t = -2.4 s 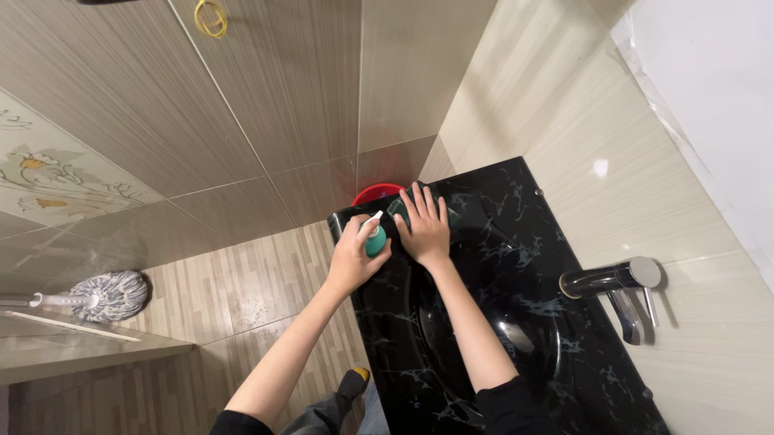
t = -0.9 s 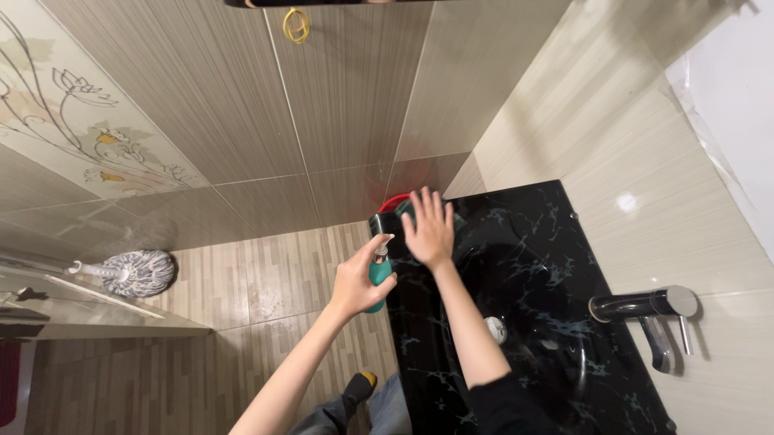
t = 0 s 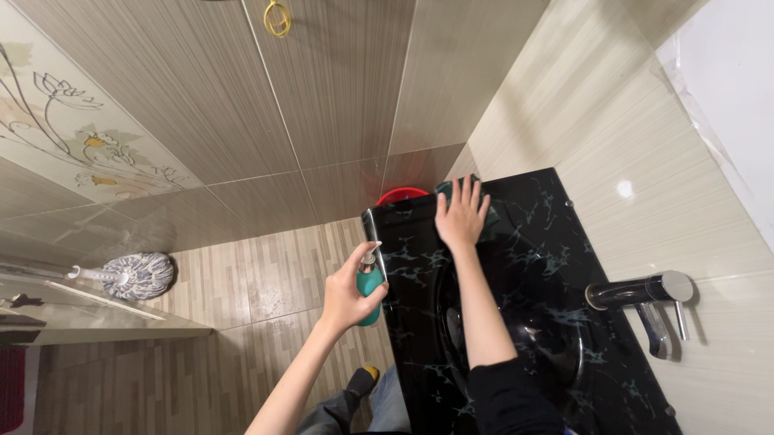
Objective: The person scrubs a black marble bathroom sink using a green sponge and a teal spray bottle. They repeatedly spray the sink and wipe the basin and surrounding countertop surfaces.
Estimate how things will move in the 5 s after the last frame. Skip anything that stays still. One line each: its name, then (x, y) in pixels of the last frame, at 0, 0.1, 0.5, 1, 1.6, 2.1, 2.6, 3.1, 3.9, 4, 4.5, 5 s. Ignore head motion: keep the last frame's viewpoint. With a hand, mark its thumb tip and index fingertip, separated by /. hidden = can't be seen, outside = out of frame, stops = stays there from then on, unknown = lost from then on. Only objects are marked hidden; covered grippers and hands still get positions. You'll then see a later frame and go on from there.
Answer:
teal spray bottle: (369, 288) (370, 289) (372, 289) (393, 288) (403, 286) (397, 282) (396, 285) (379, 291) (360, 307) (356, 307) (348, 311) (357, 298)
dark green sponge cloth: (460, 195) (439, 211) (409, 227) (544, 195) (559, 219) (467, 234) (552, 228) (458, 230) (410, 230) (405, 242) (454, 232) (399, 279)
left hand: (382, 286)/(372, 242) (383, 285)/(372, 243) (387, 285)/(376, 242) (409, 287)/(401, 244) (418, 285)/(411, 240) (411, 281)/(404, 238) (411, 283)/(405, 240) (393, 291)/(390, 245) (375, 307)/(372, 258) (372, 307)/(366, 257) (363, 309)/(357, 259) (371, 296)/(368, 248)
right hand: (440, 196)/(455, 178) (416, 208)/(430, 185) (393, 235)/(399, 208) (522, 186)/(536, 169) (534, 214)/(547, 194) (448, 235)/(458, 211) (533, 219)/(552, 204) (438, 230)/(446, 206) (387, 240)/(389, 214) (381, 251)/(381, 225) (431, 229)/(438, 206) (376, 307)/(372, 278)

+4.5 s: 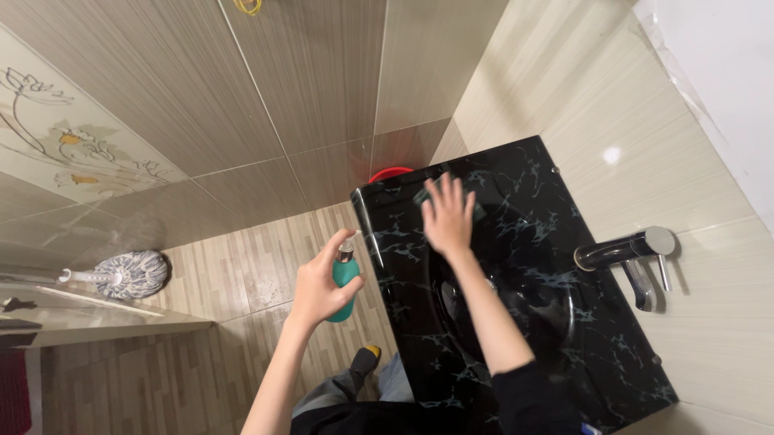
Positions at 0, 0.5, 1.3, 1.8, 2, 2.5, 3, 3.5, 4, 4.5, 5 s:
teal spray bottle: (343, 280) (352, 268) (397, 259) (411, 258) (411, 259) (412, 262) (413, 266) (416, 269) (410, 272) (406, 270) (402, 271)
dark green sponge cloth: (447, 203) (394, 250) (459, 192) (564, 200) (546, 217) (554, 227) (554, 220) (541, 224) (535, 220) (521, 205) (505, 207)
left hand: (359, 278)/(350, 229) (366, 265)/(360, 218) (412, 261)/(412, 214) (424, 261)/(427, 214) (424, 261)/(426, 213) (426, 266)/(429, 216) (428, 271)/(431, 221) (430, 275)/(435, 225) (423, 276)/(428, 225) stops
right hand: (424, 201)/(430, 177) (372, 279)/(367, 251) (438, 198)/(442, 175) (538, 192)/(546, 172) (522, 213)/(531, 190) (525, 222)/(538, 198) (526, 217)/(539, 195) (516, 221)/(528, 199) (507, 218)/(523, 194) (499, 203)/(519, 181) (483, 206)/(499, 182)

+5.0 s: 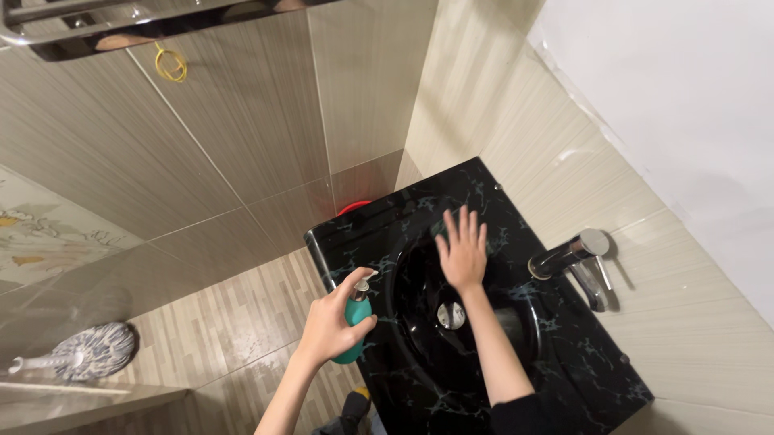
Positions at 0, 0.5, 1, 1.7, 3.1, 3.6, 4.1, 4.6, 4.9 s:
teal spray bottle: (356, 318) (337, 326) (322, 331) (318, 333) (325, 340) (328, 338) (321, 340) (331, 338) (328, 339)
dark green sponge cloth: (457, 233) (394, 249) (377, 276) (364, 297) (406, 284) (375, 304) (400, 294) (378, 310) (409, 282)
left hand: (372, 321)/(368, 268) (353, 325)/(347, 275) (338, 330)/(327, 278) (333, 333)/(323, 283) (341, 343)/(338, 289) (343, 339)/(341, 287) (338, 340)/(333, 289) (349, 338)/(347, 287) (346, 338)/(341, 288)
right hand: (437, 236)/(448, 210) (379, 261)/(379, 234) (361, 289)/(360, 264) (345, 318)/(342, 288) (396, 286)/(415, 269) (357, 325)/(361, 291) (390, 302)/(406, 279) (363, 338)/(364, 304) (400, 289)/(412, 267)

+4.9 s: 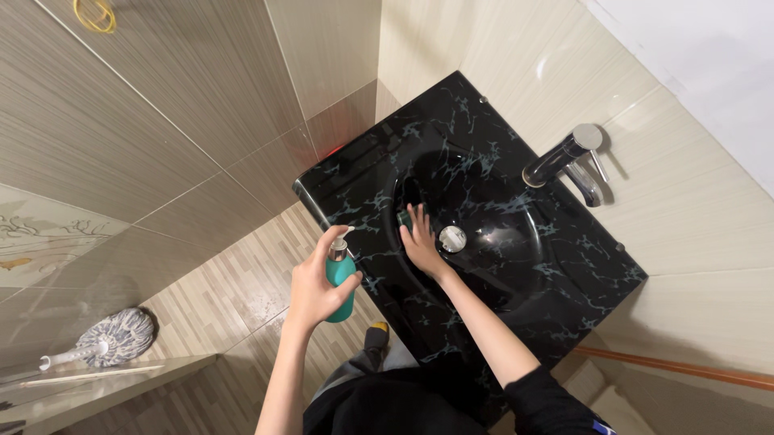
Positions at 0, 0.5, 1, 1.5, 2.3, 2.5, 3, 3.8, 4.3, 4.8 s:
teal spray bottle: (340, 278) (367, 276) (358, 302) (392, 272) (377, 263) (385, 262) (394, 260) (387, 271) (385, 287) (371, 313)
dark green sponge cloth: (410, 220) (397, 268) (402, 231) (416, 217) (479, 174) (507, 152) (507, 155) (488, 210) (498, 246) (458, 259)
left hand: (358, 275)/(344, 227) (382, 273)/(371, 225) (372, 296)/(355, 250) (408, 269)/(394, 222) (391, 260)/(376, 218) (399, 261)/(385, 216) (409, 258)/(396, 213) (403, 270)/(388, 226) (400, 285)/(383, 239) (388, 310)/(370, 263)
right hand: (402, 228)/(410, 205) (375, 308)/(370, 285) (401, 242)/(405, 213) (410, 228)/(419, 203) (455, 186)/(461, 159) (482, 151)/(498, 127) (481, 168)/(492, 137) (472, 237)/(462, 207) (470, 263)/(476, 235) (439, 267)/(454, 245)

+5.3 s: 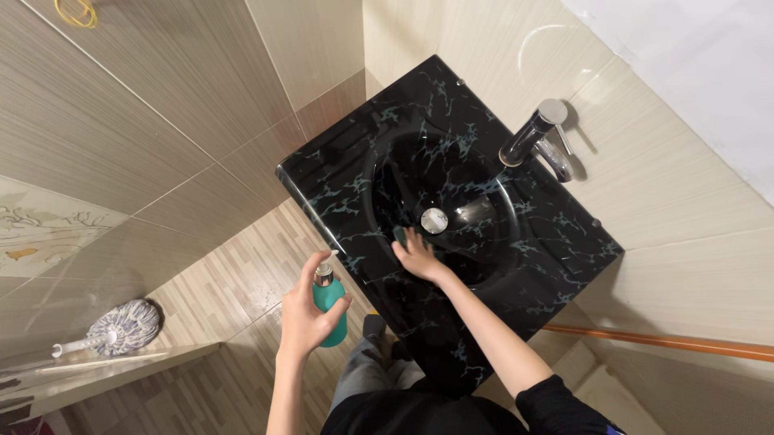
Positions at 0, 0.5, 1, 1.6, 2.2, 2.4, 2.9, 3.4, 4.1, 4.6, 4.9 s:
teal spray bottle: (328, 301) (321, 305) (334, 290) (341, 286) (352, 276) (352, 274) (374, 267) (350, 289) (357, 316) (357, 326) (362, 321)
dark green sponge cloth: (405, 237) (395, 221) (368, 247) (435, 269) (489, 207) (497, 198) (512, 185) (546, 205) (470, 258) (402, 260) (402, 300)
left hand: (345, 299)/(327, 252) (339, 300)/(319, 255) (348, 287)/(334, 240) (356, 284)/(342, 238) (367, 274)/(352, 230) (368, 273)/(356, 229) (389, 268)/(381, 220) (366, 288)/(352, 241) (371, 316)/(360, 265) (372, 324)/(360, 274) (378, 318)/(364, 271)
right hand: (393, 242)/(407, 225) (387, 228)/(396, 208) (351, 287)/(347, 266) (421, 285)/(419, 256) (470, 238)/(464, 213) (475, 223)/(472, 195) (493, 205)/(492, 178) (524, 206)/(541, 186) (452, 265)/(454, 252) (387, 282)/(389, 252) (391, 344)/(375, 322)

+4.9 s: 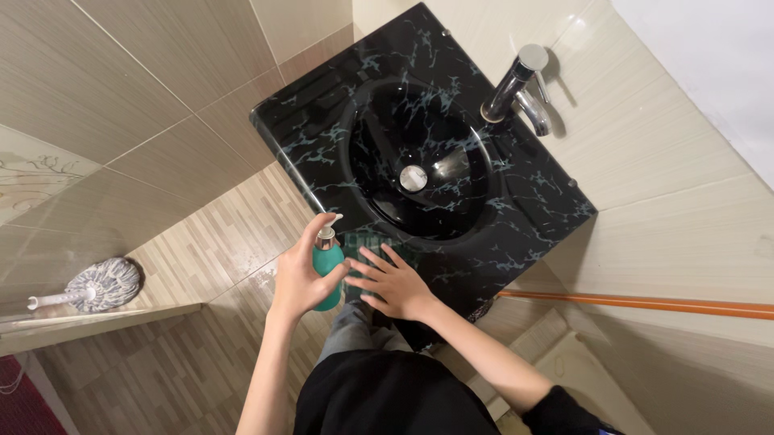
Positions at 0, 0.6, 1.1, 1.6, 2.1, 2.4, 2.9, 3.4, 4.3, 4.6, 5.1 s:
teal spray bottle: (328, 265) (345, 261) (368, 247) (394, 244) (388, 251) (386, 251) (359, 269) (322, 288) (355, 284) (399, 285) (408, 275)
dark green sponge cloth: (375, 254) (479, 219) (541, 171) (575, 192) (549, 211) (502, 232) (449, 245) (406, 272) (517, 235) (558, 204) (568, 190)
left hand: (344, 263)/(331, 214) (361, 259)/(348, 211) (384, 245)/(374, 196) (409, 246)/(405, 195) (404, 253)/(398, 202) (402, 253)/(399, 200) (377, 271)/(371, 220) (341, 287)/(331, 238) (369, 287)/(368, 235) (415, 291)/(420, 238) (424, 280)/(427, 228)
right hand: (362, 296)/(347, 274) (468, 243)/(465, 220) (518, 185)/(526, 159) (549, 208)/(551, 180) (522, 212)/(544, 190) (478, 240)/(496, 214) (427, 263)/(440, 234) (386, 302)/(385, 272) (490, 254)/(495, 228) (530, 216)/(537, 192) (543, 197)/(555, 174)

